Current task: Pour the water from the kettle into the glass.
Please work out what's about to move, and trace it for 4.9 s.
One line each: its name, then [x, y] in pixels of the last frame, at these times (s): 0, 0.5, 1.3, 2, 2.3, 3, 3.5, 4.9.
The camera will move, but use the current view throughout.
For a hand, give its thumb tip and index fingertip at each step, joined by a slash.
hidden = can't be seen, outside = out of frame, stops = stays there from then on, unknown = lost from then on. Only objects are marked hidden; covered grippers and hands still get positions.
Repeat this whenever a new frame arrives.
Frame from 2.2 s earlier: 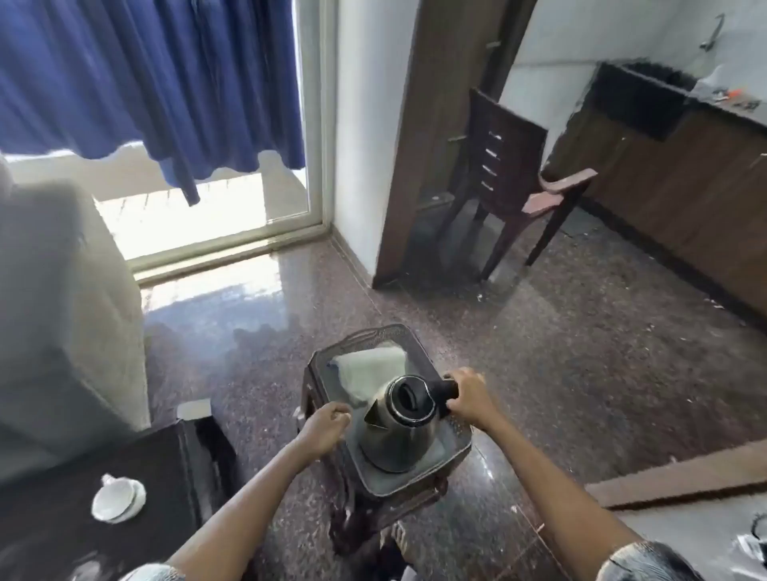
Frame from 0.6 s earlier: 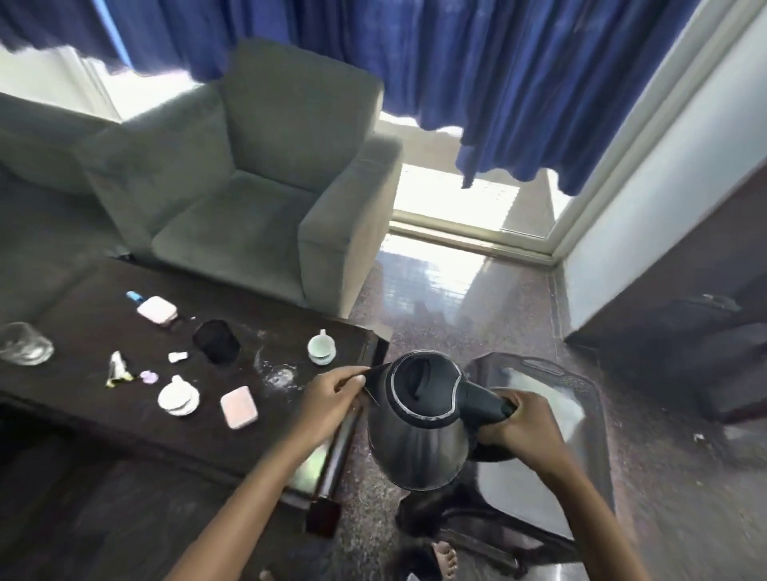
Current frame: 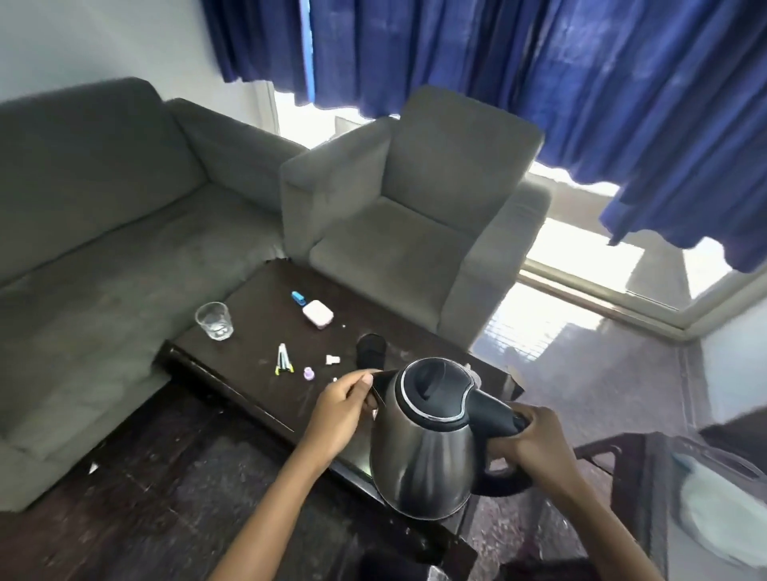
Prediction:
steel electric kettle with black handle: [429, 437] [304, 341] [204, 285] [203, 298] [194, 291] [193, 300] stops
left hand: [370, 374]/[389, 373] [263, 305]/[277, 300] [193, 266]/[201, 268] [195, 322]/[212, 295] [200, 321]/[212, 299] stops
right hand: [492, 456]/[503, 442] [344, 348]/[357, 341] [222, 289]/[233, 290] [208, 305]/[217, 300] [196, 299]/[203, 293] [193, 300]/[206, 299] [198, 302]/[213, 304] [197, 300]/[206, 298]

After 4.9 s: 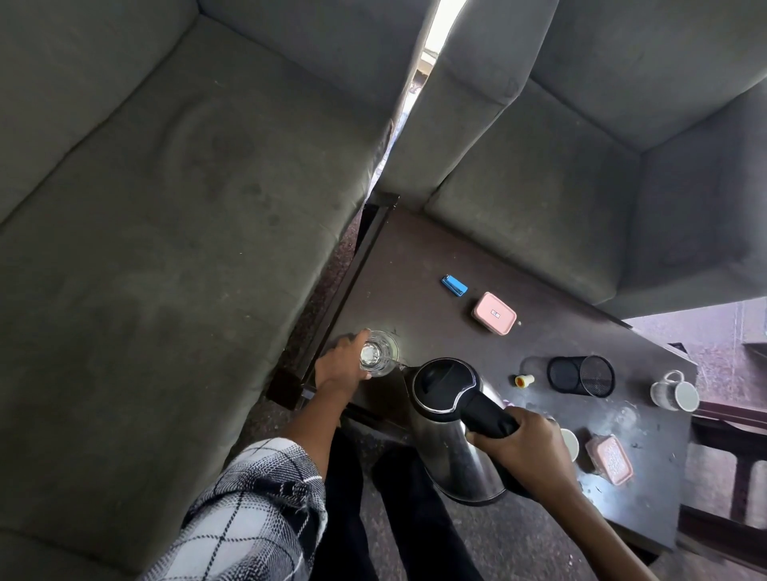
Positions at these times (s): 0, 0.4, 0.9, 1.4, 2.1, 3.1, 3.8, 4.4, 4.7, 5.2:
left hand: [369, 375]/[365, 333] [369, 374]/[366, 331] [368, 373]/[366, 329] [367, 373]/[364, 326] [365, 372]/[363, 326] [366, 372]/[364, 327] [366, 373]/[363, 327] [366, 372]/[363, 326] [367, 373]/[363, 326] [355, 380]/[354, 338]
right hand: [467, 431]/[495, 437] [466, 432]/[492, 431] [468, 434]/[494, 435] [466, 435]/[495, 436] [471, 438]/[498, 439] [471, 442]/[498, 442] [475, 440]/[505, 442] [476, 439]/[509, 445] stops

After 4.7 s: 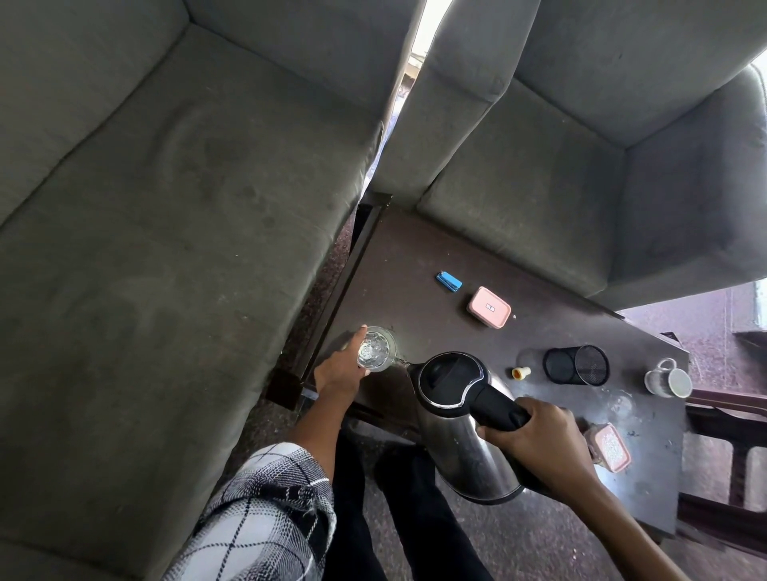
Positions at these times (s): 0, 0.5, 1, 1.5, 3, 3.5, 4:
left hand: [366, 368]/[361, 323] [354, 375]/[352, 335] [345, 377]/[353, 334] [361, 377]/[351, 334] [366, 370]/[354, 347] stops

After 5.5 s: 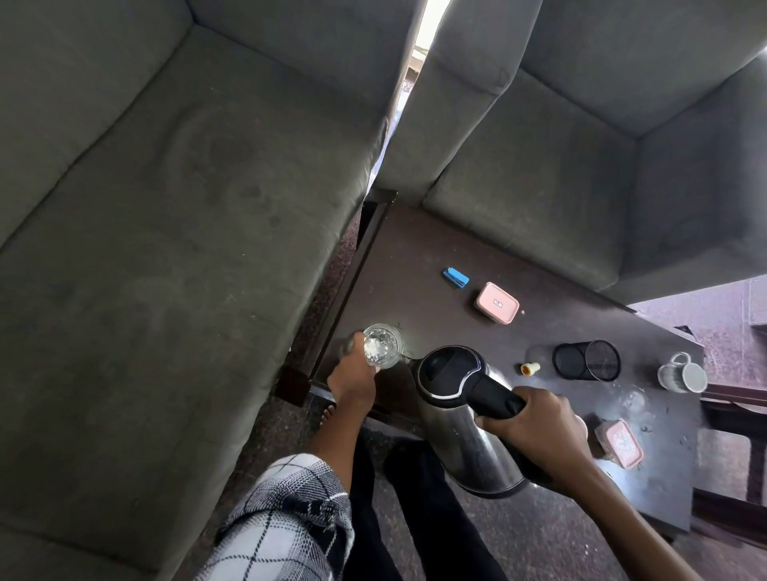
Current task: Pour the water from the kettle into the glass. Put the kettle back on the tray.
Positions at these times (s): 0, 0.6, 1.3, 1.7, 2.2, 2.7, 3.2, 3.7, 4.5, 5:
steel electric kettle with black handle: [467, 419] [467, 418] [468, 419] [467, 421] [464, 422] [465, 422] [464, 420] [462, 422] [485, 429] [622, 535]
left hand: [372, 364]/[362, 342] [371, 364]/[361, 340] [372, 365]/[360, 341] [372, 365]/[361, 342] [370, 365]/[360, 345] [371, 367]/[361, 344] [371, 367]/[360, 344] [371, 366]/[360, 341] [411, 349]/[426, 350] [586, 419]/[607, 432]
right hand: [474, 413]/[507, 418] [474, 412]/[505, 415] [475, 415]/[506, 419] [476, 417]/[508, 422] [473, 416]/[505, 422] [472, 414]/[505, 420] [471, 414]/[502, 419] [470, 414]/[500, 421] [522, 471]/[538, 459] outside

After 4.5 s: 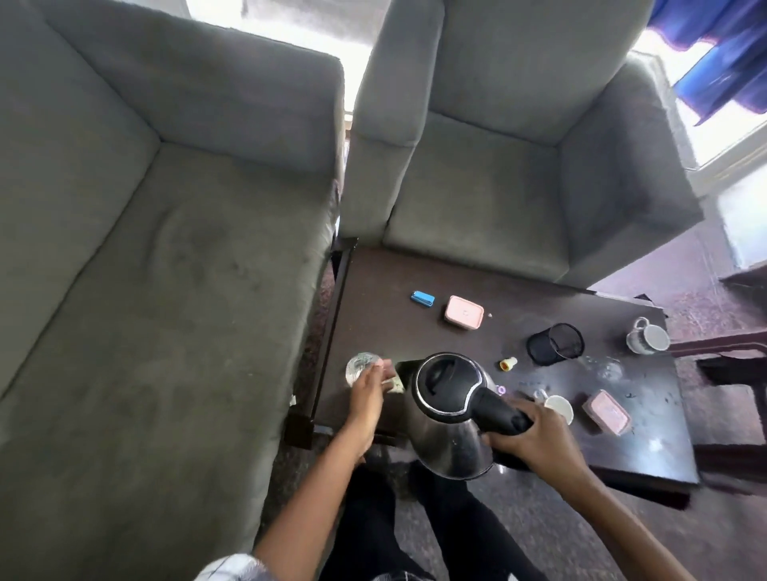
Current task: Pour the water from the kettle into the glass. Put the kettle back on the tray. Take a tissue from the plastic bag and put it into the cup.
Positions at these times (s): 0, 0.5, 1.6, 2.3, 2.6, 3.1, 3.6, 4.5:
steel electric kettle with black handle: [449, 414] [568, 469] outside outside outside outside outside outside
left hand: [381, 365]/[395, 364] [525, 384]/[545, 392] outside outside outside outside outside outside
right hand: [484, 440]/[496, 428] [609, 514]/[640, 520] outside outside outside outside outside outside

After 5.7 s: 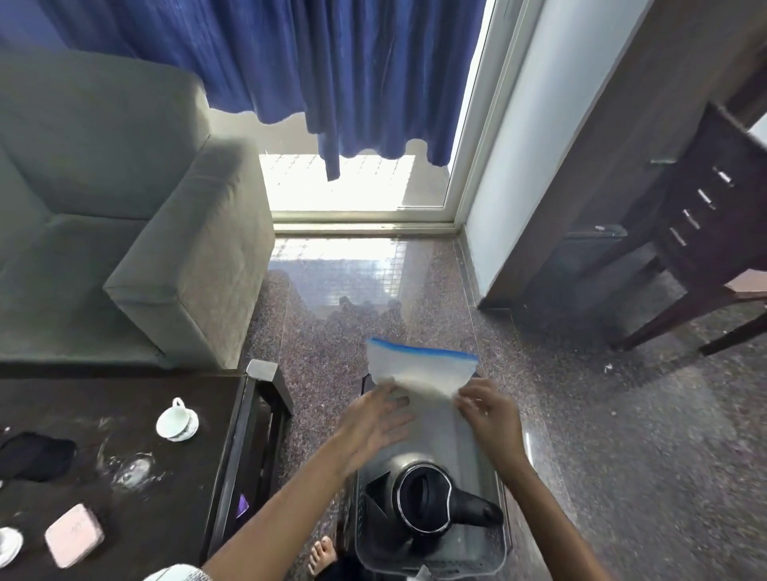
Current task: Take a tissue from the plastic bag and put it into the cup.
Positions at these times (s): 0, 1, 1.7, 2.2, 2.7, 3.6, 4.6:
clear zip bag of tissues with blue seal: [421, 377] [424, 388] [442, 397] [456, 395] [456, 395] [455, 377] [386, 378]
white tissue: hidden hidden hidden hidden hidden [533, 339] [475, 328]
left hand: [395, 383]/[406, 393] [398, 369]/[415, 378] [420, 391]/[434, 366] [373, 363]/[379, 344] [397, 414]/[406, 383] [386, 418]/[403, 384] [343, 416]/[355, 377]
right hand: [454, 400]/[451, 394] [458, 388]/[456, 375] [452, 371]/[453, 374] [462, 377]/[459, 387] [469, 370]/[472, 368] [538, 330]/[512, 339] [496, 306]/[467, 285]

